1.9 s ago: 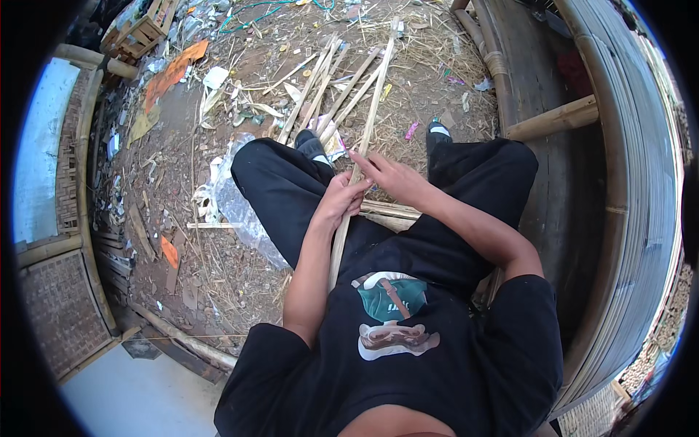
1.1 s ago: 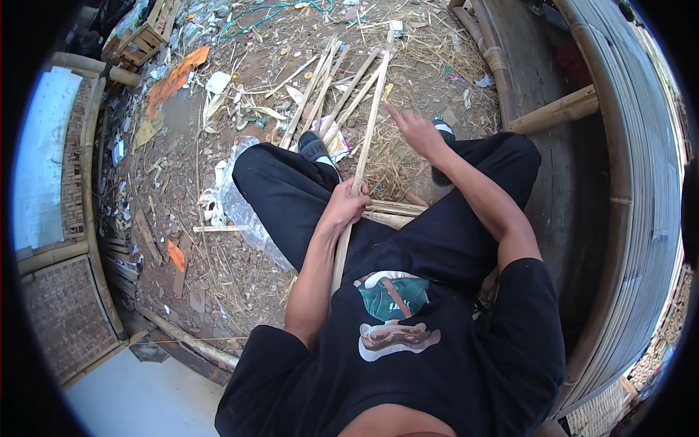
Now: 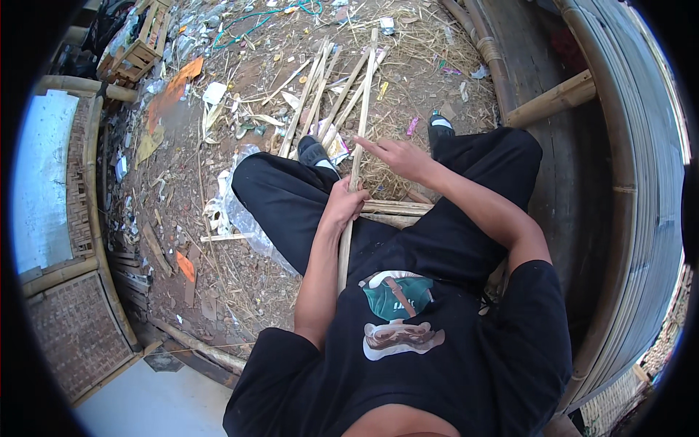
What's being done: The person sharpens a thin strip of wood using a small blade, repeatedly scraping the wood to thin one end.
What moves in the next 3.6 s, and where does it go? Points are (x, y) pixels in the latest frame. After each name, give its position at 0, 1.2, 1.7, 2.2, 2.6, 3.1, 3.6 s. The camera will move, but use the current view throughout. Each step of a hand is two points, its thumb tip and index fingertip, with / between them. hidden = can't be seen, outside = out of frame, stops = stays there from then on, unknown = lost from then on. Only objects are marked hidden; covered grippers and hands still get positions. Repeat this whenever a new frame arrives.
small knife: (368, 149) (354, 171) (357, 156) (369, 143) (421, 93) (366, 169) (389, 115)
right hand: (386, 152)/(357, 136) (370, 170)/(342, 162) (375, 158)/(345, 149) (385, 138)/(355, 134) (429, 101)/(415, 71) (384, 168)/(354, 156) (402, 116)/(389, 103)

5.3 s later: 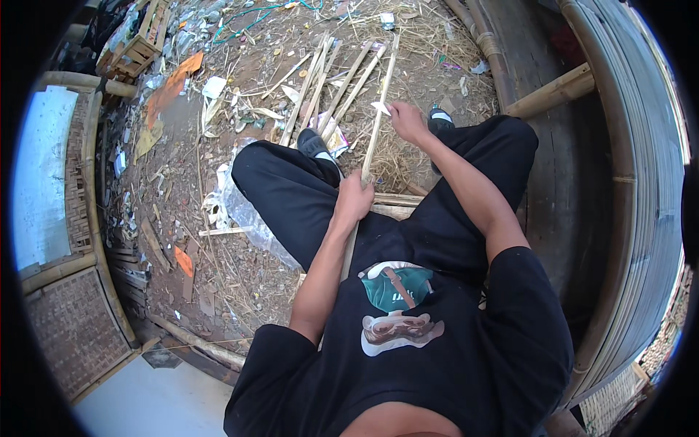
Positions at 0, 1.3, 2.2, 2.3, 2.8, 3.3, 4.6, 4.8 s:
small knife: (384, 109) (369, 135) (374, 149) (375, 150) (373, 157) (377, 135) (370, 136) (368, 146)
right hand: (389, 104)/(391, 108) (373, 129)/(357, 120) (375, 146)/(364, 139) (375, 146)/(364, 140) (376, 153)/(363, 146) (382, 132)/(368, 126) (377, 131)/(362, 123) (374, 141)/(361, 132)

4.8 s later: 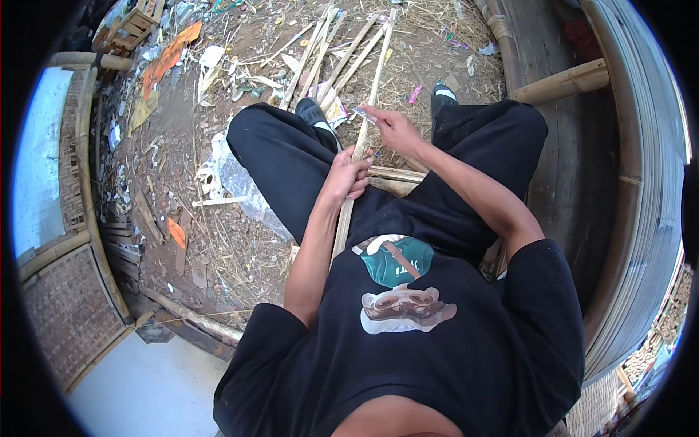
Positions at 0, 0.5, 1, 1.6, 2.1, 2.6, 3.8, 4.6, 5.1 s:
small knife: (368, 117) (369, 122) (375, 101) (364, 113) (365, 111) (365, 123) (397, 115) (379, 119) (373, 131)
left hand: (373, 157)/(373, 150) (369, 156)/(374, 150) (371, 152)/(373, 148) (373, 151)/(375, 147) (375, 152)/(376, 148) (377, 151)/(381, 150) (385, 139)/(380, 137) (380, 144)/(373, 140) (376, 149)/(372, 154)
right hand: (375, 112)/(361, 102) (371, 117)/(358, 108) (380, 97)/(365, 86) (368, 110)/(353, 97) (365, 109)/(357, 102) (368, 121)/(356, 115) (395, 114)/(391, 107) (370, 122)/(378, 116) (371, 128)/(378, 125)

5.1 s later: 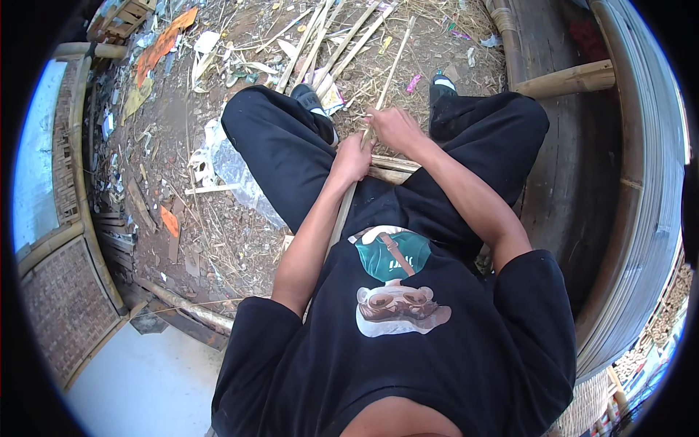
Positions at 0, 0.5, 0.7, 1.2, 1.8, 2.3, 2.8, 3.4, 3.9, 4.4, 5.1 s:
long thin bamboo strip: (368, 133) (370, 137) (372, 137) (373, 135) (365, 129) (372, 108) (376, 108) (383, 103) (390, 105) (386, 117) (371, 105)
small knife: (370, 120) (375, 125) (375, 126) (379, 125) (371, 111) (381, 91) (382, 92) (392, 90) (392, 88) (393, 96) (392, 66)
left hand: (372, 138)/(369, 143) (375, 138)/(371, 141) (377, 139)/(372, 142) (376, 139)/(373, 140) (371, 126)/(371, 124) (375, 110)/(371, 112) (384, 105)/(383, 108) (384, 88)/(390, 105) (391, 95)/(387, 110) (376, 90)/(378, 105) (370, 94)/(378, 106)
right hand: (368, 116)/(376, 114) (372, 121)/(373, 121) (373, 123)/(377, 125) (377, 120)/(382, 124) (368, 112)/(365, 112) (381, 79)/(375, 93) (384, 76)/(374, 87) (398, 69)/(380, 77) (397, 69)/(382, 83) (397, 76)/(387, 89) (391, 50)/(380, 60)

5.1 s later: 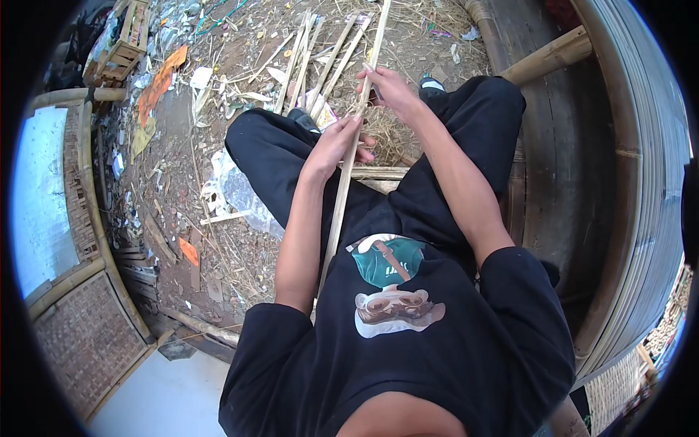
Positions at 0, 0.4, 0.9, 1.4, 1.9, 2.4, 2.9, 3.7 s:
small knife: (372, 79) (382, 59) (372, 65) (367, 83) (365, 86) (365, 92) (368, 96) (377, 83)
left hand: (354, 111)/(364, 121) (353, 113)/(359, 120) (360, 127)/(367, 132) (359, 128)/(366, 136) (370, 135)/(369, 140) (376, 140)/(374, 143) stops
right hand: (369, 64)/(360, 75) (381, 61)/(375, 52) (384, 67)/(368, 51) (382, 78)/(363, 66) (383, 78)/(363, 66) (385, 78)/(364, 67) (384, 88)/(362, 76) (391, 83)/(368, 69)

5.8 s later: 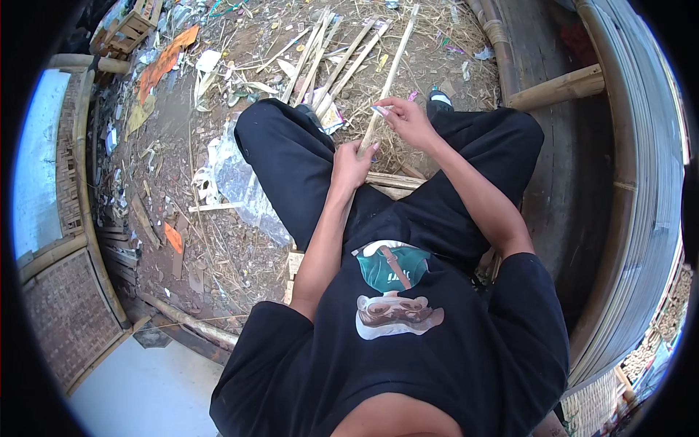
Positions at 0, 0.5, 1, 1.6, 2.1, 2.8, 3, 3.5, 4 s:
small knife: (382, 111) (380, 115) (375, 118) (380, 125) (384, 134) (388, 130) (385, 119) (379, 135) (416, 100)
left hand: (375, 141)/(370, 147) (373, 139)/(368, 149) (374, 139)/(368, 150) (381, 144)/(374, 150) (386, 150)/(382, 143) (377, 145)/(374, 152) (377, 147)/(380, 153) (367, 145)/(363, 137) (368, 142)/(369, 146)
right hand: (384, 110)/(377, 103) (374, 123)/(372, 101) (374, 114)/(369, 107) (380, 122)/(378, 117) (380, 131)/(377, 128) (382, 109)/(370, 112) (379, 112)/(371, 118) (379, 125)/(372, 134) (401, 99)/(409, 90)

